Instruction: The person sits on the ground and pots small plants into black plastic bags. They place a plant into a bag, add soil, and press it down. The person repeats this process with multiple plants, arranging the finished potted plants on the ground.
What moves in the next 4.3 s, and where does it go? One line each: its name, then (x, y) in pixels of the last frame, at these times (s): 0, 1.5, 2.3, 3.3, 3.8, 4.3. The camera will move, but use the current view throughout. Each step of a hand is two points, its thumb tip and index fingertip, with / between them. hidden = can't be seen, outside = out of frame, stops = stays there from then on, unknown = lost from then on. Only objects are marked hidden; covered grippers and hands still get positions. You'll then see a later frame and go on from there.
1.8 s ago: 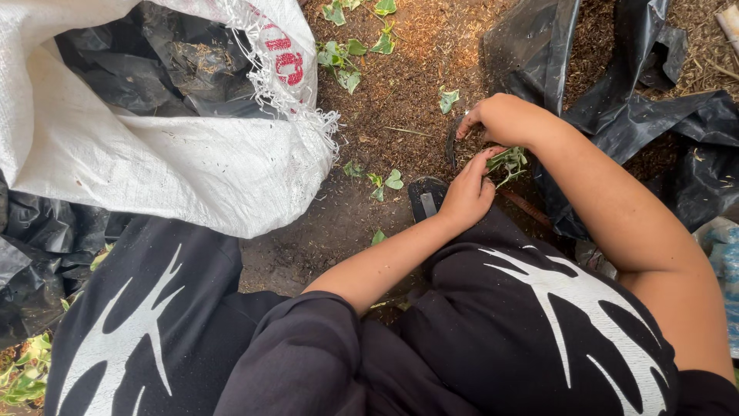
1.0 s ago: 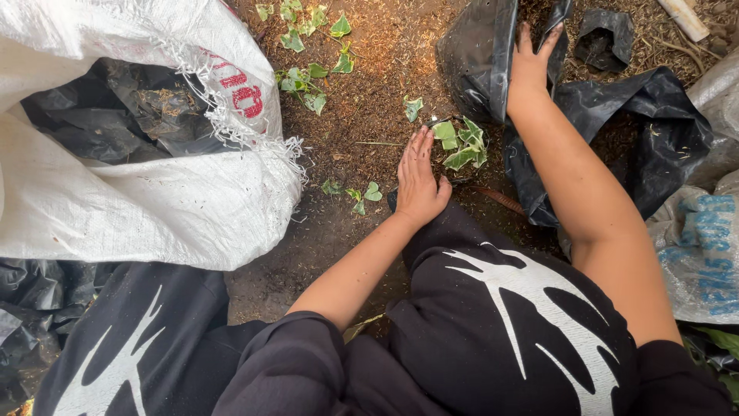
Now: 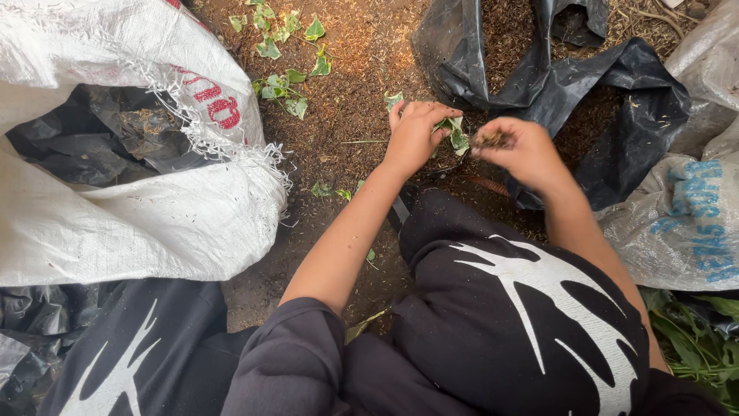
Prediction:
left hand: (446, 133)/(459, 115) (444, 161)/(404, 114) (441, 162)/(431, 138) (455, 161)/(457, 149) (453, 160)/(458, 149) (448, 159)/(450, 145)
right hand: (479, 153)/(477, 139) (480, 131)/(474, 121) (505, 102)/(499, 91) (487, 57)/(485, 45) (454, 131)/(440, 120) (449, 123)/(440, 115)

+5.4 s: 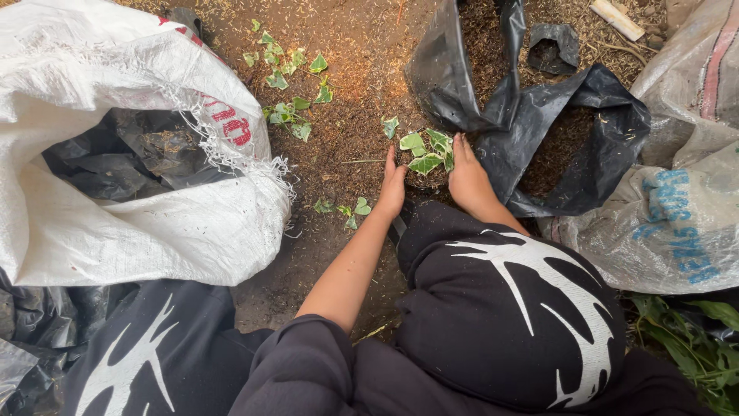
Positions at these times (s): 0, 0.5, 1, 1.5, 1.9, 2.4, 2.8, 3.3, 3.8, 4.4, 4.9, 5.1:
variegated ivy in small black plastic bag: (427, 159) (430, 158) (426, 145) (340, 74) (274, 89) (284, 88) (286, 74) (269, 82) (269, 90) (311, 49) (266, 80) (266, 80)
left hand: (404, 165)/(391, 143) (407, 161)/(398, 139) (378, 138)/(392, 128) (281, 114)/(312, 80) (241, 112)/(268, 71) (245, 110)/(278, 68) (246, 101)/(282, 55) (237, 112)/(258, 67) (253, 115)/(265, 71) (252, 106)/(294, 55) (238, 107)/(281, 54) (235, 108)/(279, 54)
right hand: (457, 168)/(460, 129) (459, 152)/(457, 137) (463, 130)/(458, 122) (382, 30)/(387, 43) (305, 143)/(285, 110) (312, 144)/(270, 108) (343, 110)/(315, 81) (317, 149)/(308, 115) (293, 147)/(240, 121) outside (316, 166)/(270, 123) (298, 154)/(277, 120)

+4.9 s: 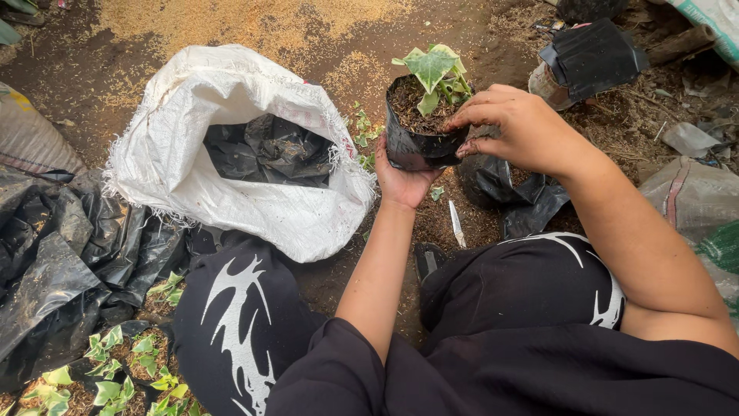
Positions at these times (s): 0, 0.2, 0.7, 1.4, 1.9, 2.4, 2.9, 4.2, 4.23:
variegated ivy in small black plastic bag: (426, 120) (427, 120) (426, 120) (419, 117) (417, 115) (405, 114) stops
left hand: (382, 138)/(415, 120) (382, 137)/(416, 118) (379, 136)/(411, 117) (373, 129)/(415, 115) (358, 128)/(405, 113) (368, 156)/(400, 117) (372, 150)/(406, 118) (363, 149)/(392, 120) (362, 146)/(391, 119)
right hand: (463, 155)/(451, 126) (456, 146)/(454, 126) (453, 154)/(453, 135) (476, 129)/(473, 103) (472, 123)/(474, 107) (465, 120)/(473, 96) (464, 125)/(463, 112) (461, 128)/(470, 115) (460, 130)/(468, 116)

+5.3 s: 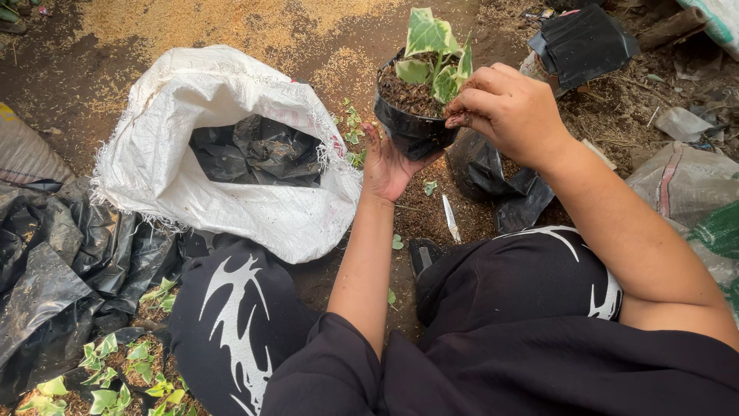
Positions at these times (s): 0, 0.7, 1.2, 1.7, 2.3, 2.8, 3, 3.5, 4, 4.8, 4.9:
variegated ivy in small black plastic bag: (418, 101) (405, 112) (378, 103) (392, 97) (400, 99) (394, 114) (400, 114) (439, 74) (404, 90) (403, 120) (403, 120)
left hand: (362, 128)/(407, 109) (367, 146)/(386, 121) (364, 147)/(358, 119) (369, 141)/(379, 110) (357, 125)/(390, 106) (346, 126)/(389, 124) (352, 122)/(391, 118) (368, 112)/(387, 84) (440, 133)/(339, 121) (437, 149)/(362, 162) (423, 171)/(357, 145)
right hand: (452, 123)/(456, 106) (461, 101)/(444, 77) (446, 121)/(426, 91) (457, 122)/(440, 124) (469, 121)/(452, 124) (458, 96)/(449, 64) (449, 157)/(441, 67) (457, 120)/(440, 81) (473, 85)/(489, 24) (441, 138)/(436, 122) (444, 140)/(436, 126)

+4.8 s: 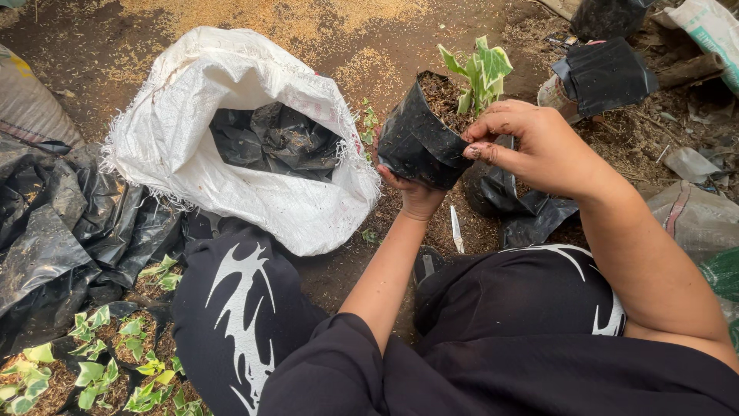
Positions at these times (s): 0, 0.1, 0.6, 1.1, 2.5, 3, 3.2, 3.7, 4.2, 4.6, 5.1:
variegated ivy in small black plastic bag: (433, 129) (432, 129) (430, 132) (428, 129) (427, 132) (431, 133) (428, 131) (428, 132) (431, 123) (418, 94) (428, 119)
left hand: (458, 161)/(385, 165) (442, 181)/(380, 148) (458, 162)/(439, 137) (451, 164)/(383, 177) (381, 169)/(413, 131) (453, 164)/(386, 181) (456, 161)/(385, 178) (455, 162)/(388, 181) (461, 153)/(415, 144) (428, 151)/(378, 115) (383, 140)/(417, 119)
right hand: (473, 152)/(469, 136) (475, 154)/(469, 140) (478, 157)/(470, 139) (470, 166)/(465, 152) (465, 172)/(465, 153) (468, 175)/(470, 146) (469, 163)/(468, 146) (464, 172)/(476, 151) (455, 159)/(492, 107) (505, 110)/(513, 83) (515, 114)/(501, 92)

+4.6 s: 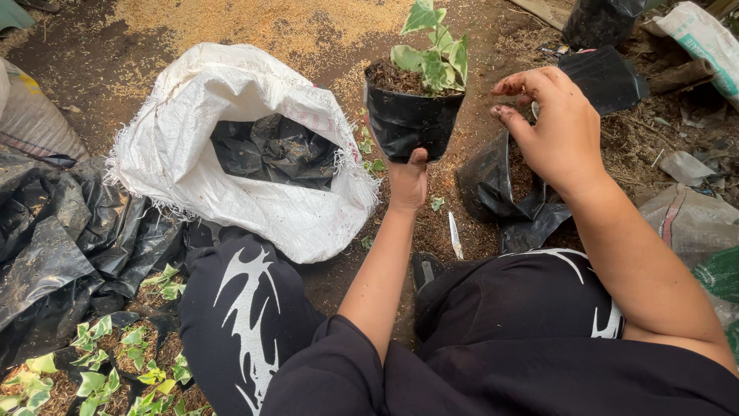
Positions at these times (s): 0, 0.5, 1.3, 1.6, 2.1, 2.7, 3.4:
variegated ivy in small black plastic bag: (413, 102) (424, 126) (427, 150) (434, 160) (455, 181) (450, 167) (456, 137)
left hand: (424, 156)/(375, 123) (380, 147)/(413, 126) (381, 142)/(408, 134) (386, 145)/(411, 139) (410, 157)/(429, 154) (404, 155)/(428, 150) (401, 121)/(437, 122)
right hand: (498, 114)/(504, 89) (508, 118)/(493, 97) (499, 118)/(489, 109) (479, 141)/(477, 133) (463, 144)/(458, 128) (481, 137)/(467, 108) (496, 113)/(478, 113)

